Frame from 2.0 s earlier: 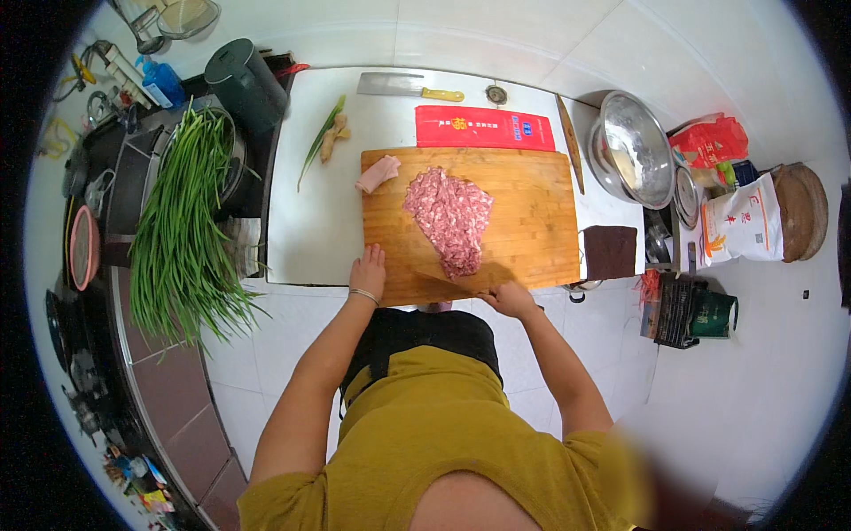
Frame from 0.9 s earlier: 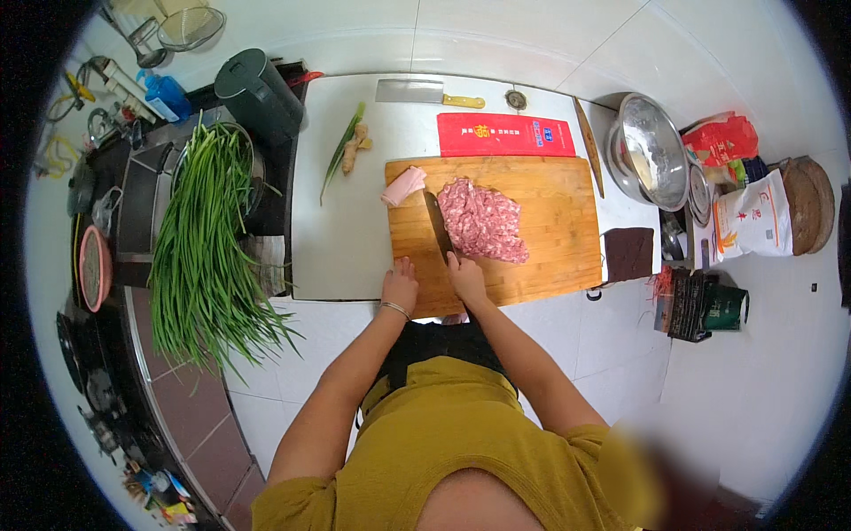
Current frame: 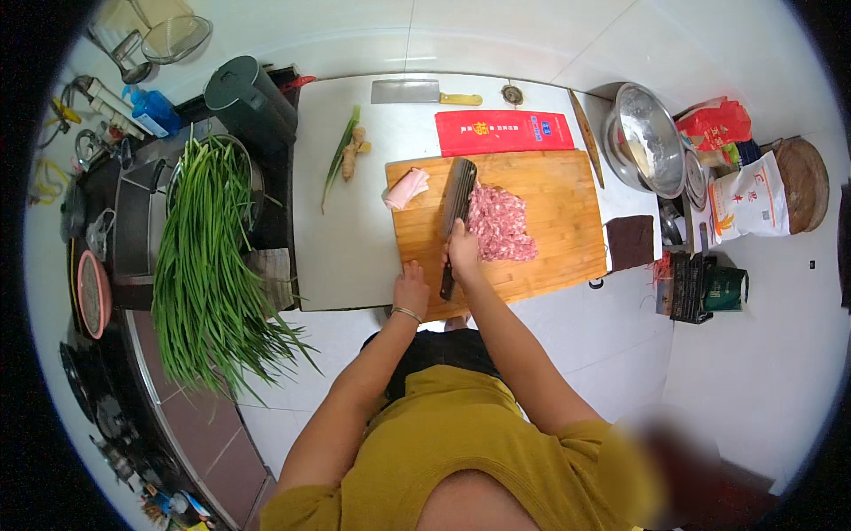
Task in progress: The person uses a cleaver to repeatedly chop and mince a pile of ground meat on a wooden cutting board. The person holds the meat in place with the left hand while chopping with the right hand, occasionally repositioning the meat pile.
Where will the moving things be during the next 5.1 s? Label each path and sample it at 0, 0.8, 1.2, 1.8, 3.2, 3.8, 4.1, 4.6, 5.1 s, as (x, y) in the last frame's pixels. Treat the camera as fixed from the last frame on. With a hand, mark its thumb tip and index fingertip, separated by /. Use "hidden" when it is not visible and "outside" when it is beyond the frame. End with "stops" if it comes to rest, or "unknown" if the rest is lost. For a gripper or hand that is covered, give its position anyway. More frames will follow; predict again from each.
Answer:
dark-handled cleaver: (457, 210) (518, 238) (507, 234) (503, 239) (522, 214) (500, 231) (508, 234) (526, 225) (570, 221)
right hand: (458, 222)/(450, 242) (525, 247)/(517, 270) (514, 252)/(516, 265) (504, 260)/(507, 271) (519, 246)/(520, 256) (512, 248)/(514, 257) (515, 247)/(518, 256) (537, 242)/(536, 258) (562, 245)/(554, 267)

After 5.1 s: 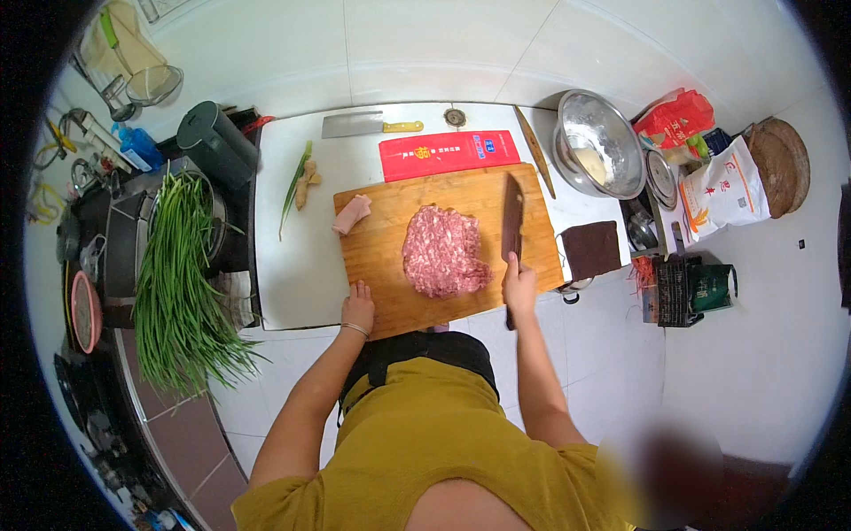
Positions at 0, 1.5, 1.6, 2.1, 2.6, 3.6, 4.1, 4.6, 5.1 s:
dark-handled cleaver: (512, 232) (522, 279) (482, 282) (497, 259) (492, 267) (466, 230) (483, 222) (454, 256) (473, 259)
right hand: (505, 257)/(501, 281) (502, 292)/(492, 315) (482, 295)/(476, 315) (495, 278)/(486, 304) (477, 287)/(471, 306) (472, 247)/(474, 266) (479, 248)/(480, 270) (463, 271)/(472, 286) (486, 273)/(500, 298)

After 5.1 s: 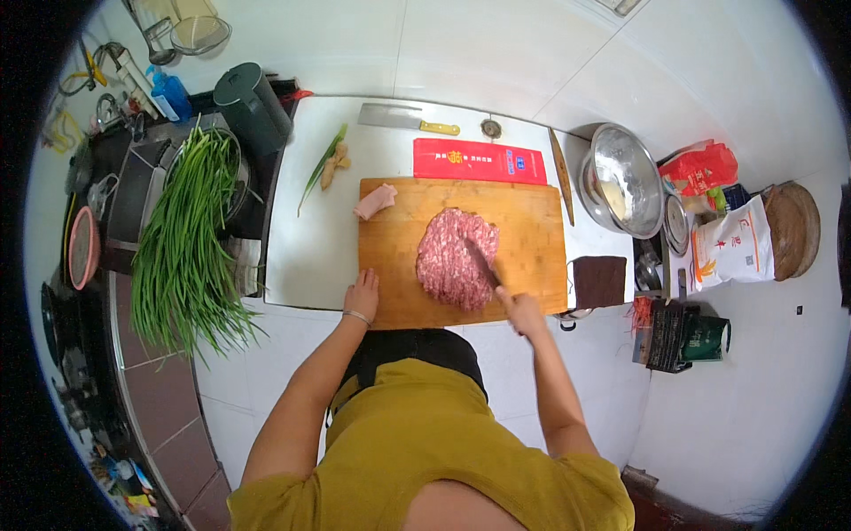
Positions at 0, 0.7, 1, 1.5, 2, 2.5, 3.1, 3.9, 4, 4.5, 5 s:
dark-handled cleaver: (487, 269) (468, 246) (469, 228) (465, 244) (459, 205) (457, 229) (434, 261) (439, 253) (419, 272) (436, 259) (442, 240)
right hand: (498, 286)/(507, 312) (476, 259)/(485, 271) (472, 245)/(478, 261) (472, 253)/(481, 267) (468, 230)/(473, 250) (463, 253)/(465, 268) (443, 284)/(444, 303) (441, 284)/(437, 303) (433, 289)/(434, 305) (448, 271)/(450, 292) (444, 271)/(441, 289)

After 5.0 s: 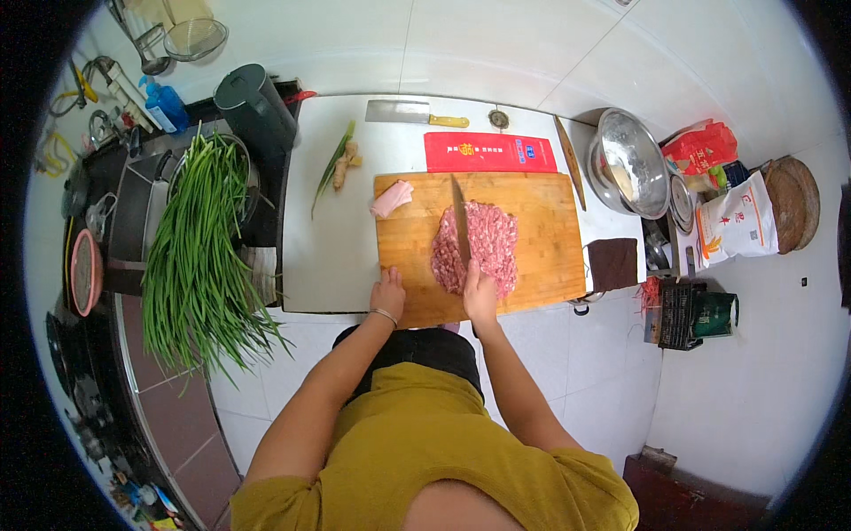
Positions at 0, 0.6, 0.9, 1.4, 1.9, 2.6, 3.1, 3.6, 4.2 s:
dark-handled cleaver: (463, 234) (467, 248) (478, 254) (491, 250) (508, 247) (517, 234) (504, 252) (486, 252) (486, 259)
right hand: (468, 264)/(465, 282) (482, 258)/(480, 277) (493, 263)/(488, 279) (504, 266)/(497, 286) (510, 273)/(498, 290) (525, 260)/(513, 280) (506, 270)/(502, 289) stops

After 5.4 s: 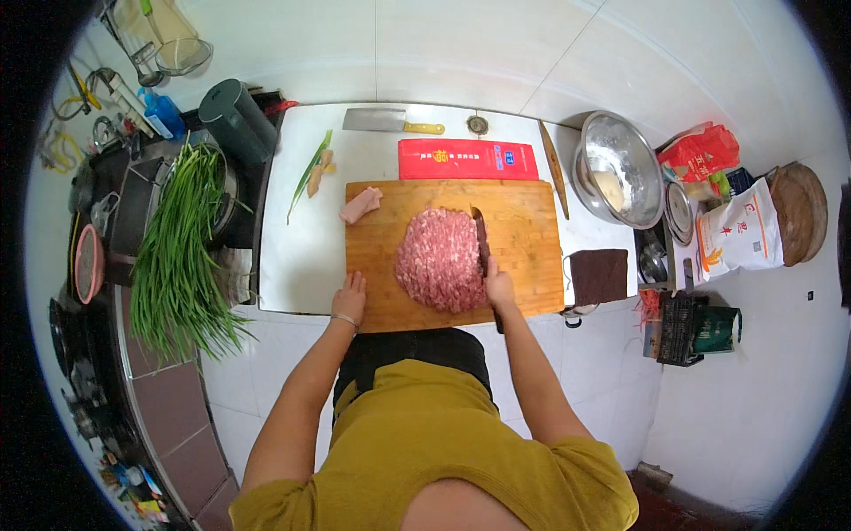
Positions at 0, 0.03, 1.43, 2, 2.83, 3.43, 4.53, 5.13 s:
dark-handled cleaver: (484, 251) (485, 249) (475, 249) (504, 250) (497, 323) (459, 302) (494, 253) (490, 242)
right hand: (497, 258)/(495, 275) (500, 255)/(496, 275) (490, 256)/(489, 268) (509, 273)/(495, 300) (503, 337)/(475, 347) (467, 316)/(434, 317) (490, 277)/(480, 297) (504, 255)/(492, 280)

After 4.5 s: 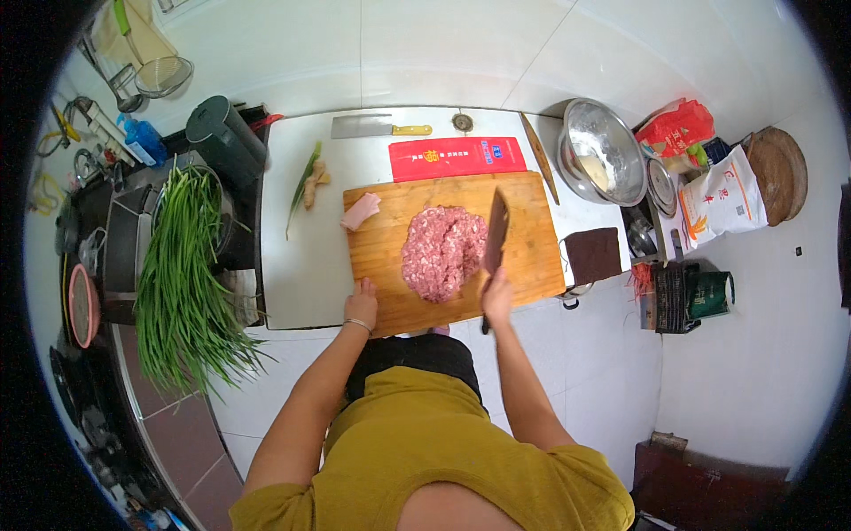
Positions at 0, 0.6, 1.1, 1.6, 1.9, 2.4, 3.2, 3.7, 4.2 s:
dark-handled cleaver: (495, 244) (490, 234) (507, 255) (489, 247) (457, 246) (456, 244) (459, 252) (450, 303) (445, 311)
left hand: (370, 299)/(370, 286) (366, 299)/(364, 284) (368, 300)/(367, 282) (369, 297)/(367, 283) (369, 299)/(367, 283) (370, 299)/(369, 285) (370, 299)/(368, 284) (369, 302)/(369, 284) (373, 318)/(370, 285)
right hand: (495, 267)/(487, 288) (506, 244)/(496, 270) (512, 261)/(504, 277) (499, 254)/(492, 282) (470, 249)/(469, 262) (473, 253)/(473, 277) (473, 270)/(470, 292) (465, 327)/(480, 328) (456, 324)/(477, 317)

